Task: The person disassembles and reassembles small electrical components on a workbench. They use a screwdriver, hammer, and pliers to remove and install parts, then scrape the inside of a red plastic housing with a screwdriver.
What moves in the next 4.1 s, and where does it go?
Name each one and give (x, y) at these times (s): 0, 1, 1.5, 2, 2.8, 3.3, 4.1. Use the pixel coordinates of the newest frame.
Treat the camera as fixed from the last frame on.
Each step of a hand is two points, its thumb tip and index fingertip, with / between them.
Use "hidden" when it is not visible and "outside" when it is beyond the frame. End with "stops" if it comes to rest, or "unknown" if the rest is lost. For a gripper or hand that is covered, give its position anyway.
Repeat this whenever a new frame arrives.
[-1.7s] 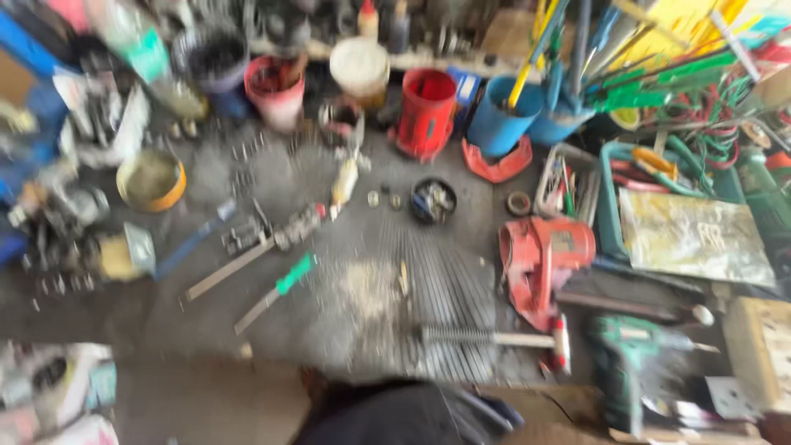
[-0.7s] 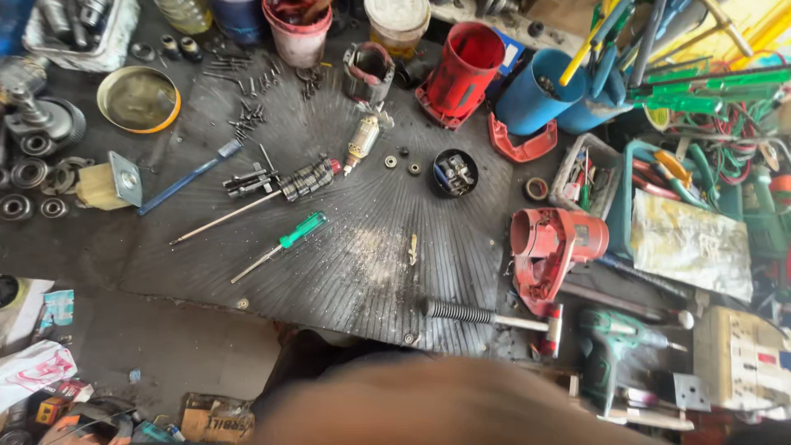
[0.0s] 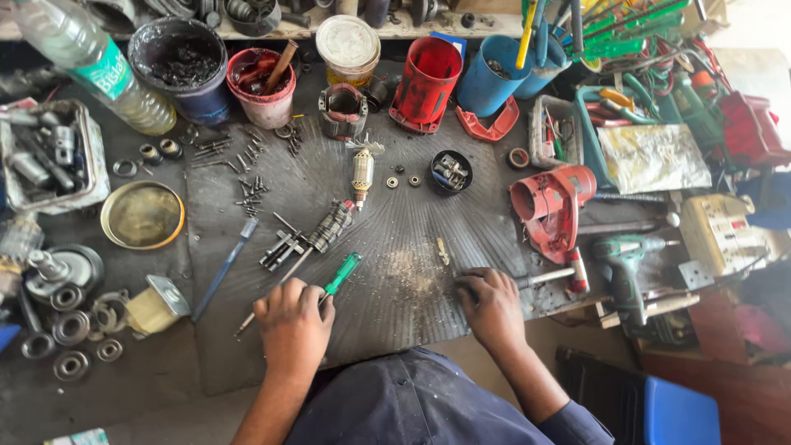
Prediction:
red plastic motor housing with loop handle: (551, 208) (553, 205) (437, 301) (420, 289) (414, 286) (407, 293) (410, 309)
small green-handled screwdriver: (331, 287) (331, 287) (331, 287) (305, 285) (288, 286) (364, 353) (374, 354)
left hand: (330, 299)/(317, 296) (301, 301)/(291, 274) (355, 308)/(342, 275) (308, 300)/(306, 279) (313, 295)/(295, 270) (393, 335)/(385, 323) (406, 332)/(392, 328)
right hand: (460, 293)/(461, 280) (559, 198)/(573, 187) (484, 262)/(470, 267) (475, 264)/(468, 247) (414, 338)/(424, 258) (400, 342)/(414, 268) (397, 353)/(413, 288)

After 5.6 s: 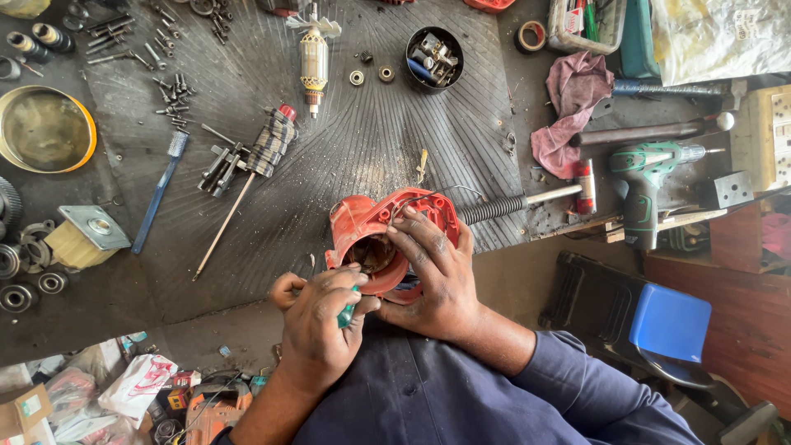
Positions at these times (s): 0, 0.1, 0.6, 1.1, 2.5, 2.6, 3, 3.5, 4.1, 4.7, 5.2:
red plastic motor housing with loop handle: (387, 241) (388, 239) (388, 236) (387, 234) (387, 230) (388, 233) (384, 226) (386, 213) (392, 182) (397, 177) (397, 177)
small green-handled screwdriver: (347, 308) (352, 305) (360, 317) (356, 293) (328, 270) (282, 285) (265, 225) (280, 224) (272, 179) (288, 189) (288, 189)
long screwdriver with cloth-wrapped red handle: (253, 174) (253, 174) (253, 174) (253, 174) (253, 174) (253, 174) (253, 174) (253, 174) (253, 174) (251, 165) (451, 126)
left hand: (377, 293)/(353, 292) (376, 291)/(358, 288) (367, 294)/(365, 295) (363, 283)/(361, 277) (346, 281)/(320, 261) (296, 304)/(238, 276) (254, 252)/(240, 243) (271, 259)/(279, 239) (280, 225)/(274, 199) (238, 201)/(229, 199) (416, 192)/(411, 164)
right hand: (373, 301)/(390, 230) (373, 295)/(392, 225) (368, 291)/(387, 221) (369, 288)/(388, 220) (362, 282)/(385, 213) (365, 283)/(388, 218) (367, 283)/(380, 210) (402, 240)/(448, 188) (425, 175)/(426, 128) (458, 146)/(464, 107) (497, 142)/outside

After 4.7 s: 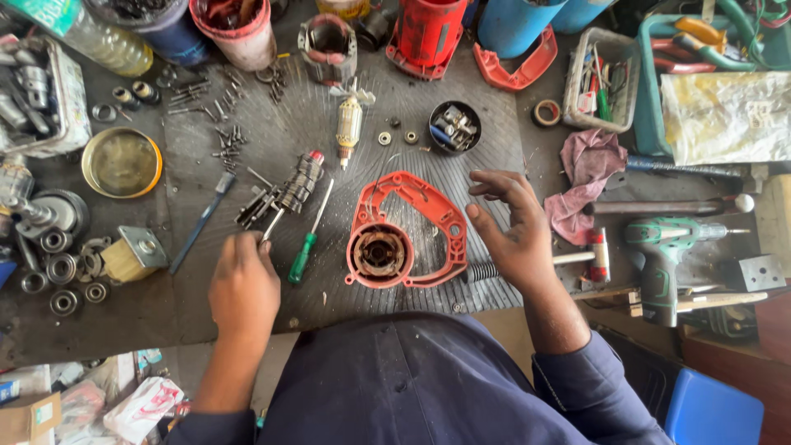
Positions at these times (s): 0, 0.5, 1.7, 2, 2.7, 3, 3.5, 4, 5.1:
long screwdriver with cloth-wrapped red handle: (283, 209) (449, 195) (409, 247) (400, 259) (396, 244) (430, 235) (410, 242) (383, 243) (387, 255)
left hand: (266, 240)/(259, 237) (422, 248)/(419, 223) (400, 289)/(387, 206) (400, 279)/(385, 203) stops
right hand: (468, 209)/(476, 175) (457, 218)/(458, 88) (528, 290)/(466, 300) (508, 321)/(472, 323) (533, 239)/(469, 224) (528, 241)/(493, 239) (537, 261)/(472, 276) (456, 236)/(432, 262) (495, 265)/(444, 297)

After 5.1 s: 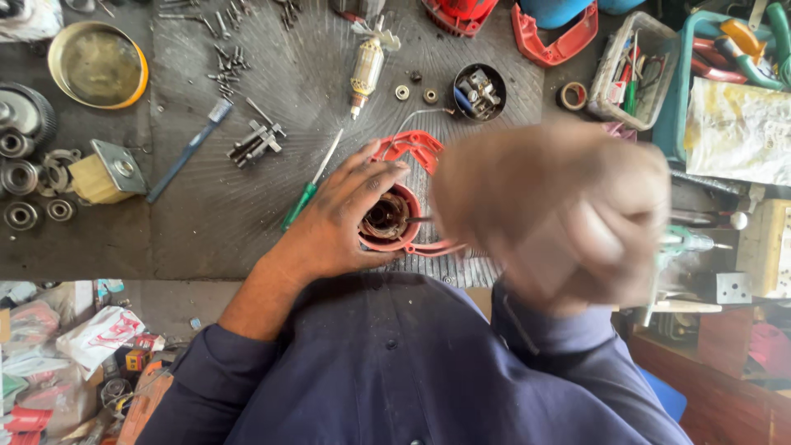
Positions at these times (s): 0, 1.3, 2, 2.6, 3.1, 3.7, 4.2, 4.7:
long screwdriver with cloth-wrapped red handle: (445, 219) (463, 222) (503, 224) (542, 263) (549, 222) (404, 246) (444, 237) (455, 184)
left hand: (398, 248)/(404, 166) (395, 250)/(403, 165) (398, 258)/(405, 164) (546, 284)/(606, 237) (558, 317)/(618, 254) (460, 267)/(548, 251) (551, 349)/(537, 220) (422, 238)/(431, 215)
right hand: (635, 253)/(504, 276) (570, 269)/(519, 213) (654, 187)/(483, 184) (574, 214)/(457, 176) (491, 291)/(438, 209) (405, 234)/(387, 215) (411, 224)/(423, 200) (425, 216)/(427, 208)

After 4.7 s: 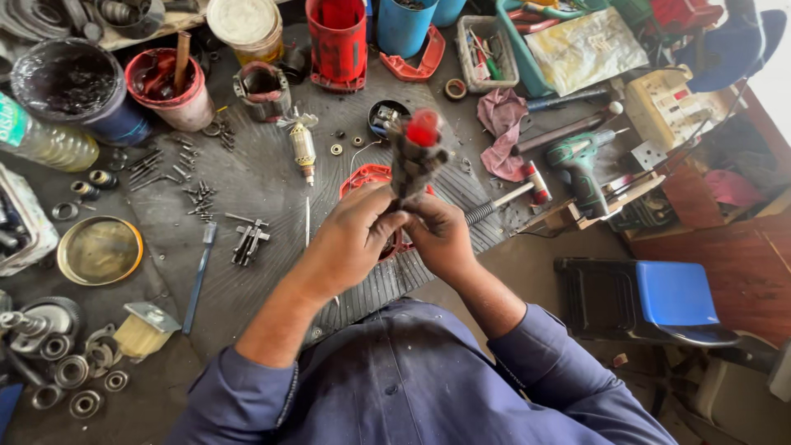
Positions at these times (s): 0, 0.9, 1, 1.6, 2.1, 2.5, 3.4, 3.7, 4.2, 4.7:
long screwdriver with cloth-wrapped red handle: (409, 177) (486, 175) (511, 170) (563, 167) (479, 172) (377, 192) (373, 209) (379, 207) (373, 187) (389, 201)
left hand: (407, 215)/(405, 200) (393, 233)/(388, 227) (395, 231)/(389, 225) (407, 99)/(400, 88) (403, 219)/(401, 201) (361, 240)/(355, 225) (355, 248)/(349, 234) (356, 239)/(353, 223) (409, 270)/(341, 200) (395, 251)/(362, 206)
right hand: (403, 215)/(401, 209) (444, 201)/(440, 171) (463, 197)/(464, 161) (503, 198)/(511, 163) (430, 205)/(430, 177) (370, 225)/(364, 218) (363, 236)/(358, 227) (376, 235)/(374, 185) (391, 185)/(381, 164) (378, 195)/(379, 244)

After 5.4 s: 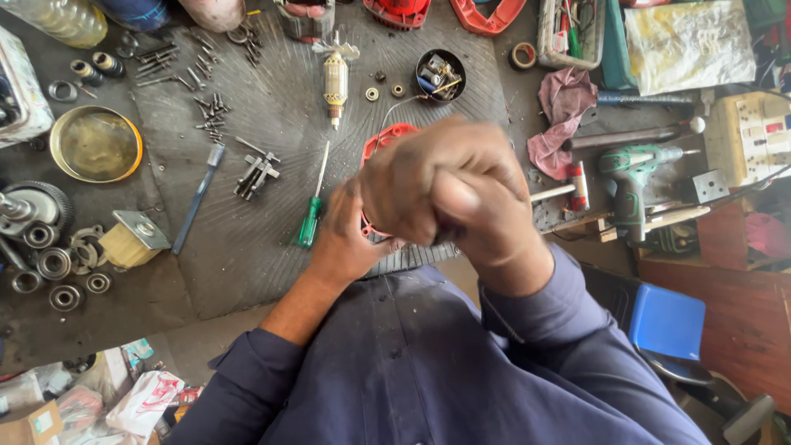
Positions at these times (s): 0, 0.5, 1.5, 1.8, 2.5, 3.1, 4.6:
red plastic motor housing with loop handle: (389, 173) (423, 194) stops
long screwdriver with cloth-wrapped red handle: (445, 229) (427, 185) (405, 187) (417, 185) (434, 218) hidden (362, 168)
left hand: (410, 242)/(368, 168) (381, 252)/(424, 182) (445, 238)/(436, 200) (450, 195)/(457, 151) (444, 228)/(465, 187) (424, 260)/(487, 198) (377, 205)/(368, 187)
right hand: (444, 186)/(432, 179) (389, 164)/(365, 132) (343, 272)/(340, 188) (350, 255)/(368, 179) (360, 227)/(339, 168) (364, 213)/(351, 175) (385, 198)/(385, 171)

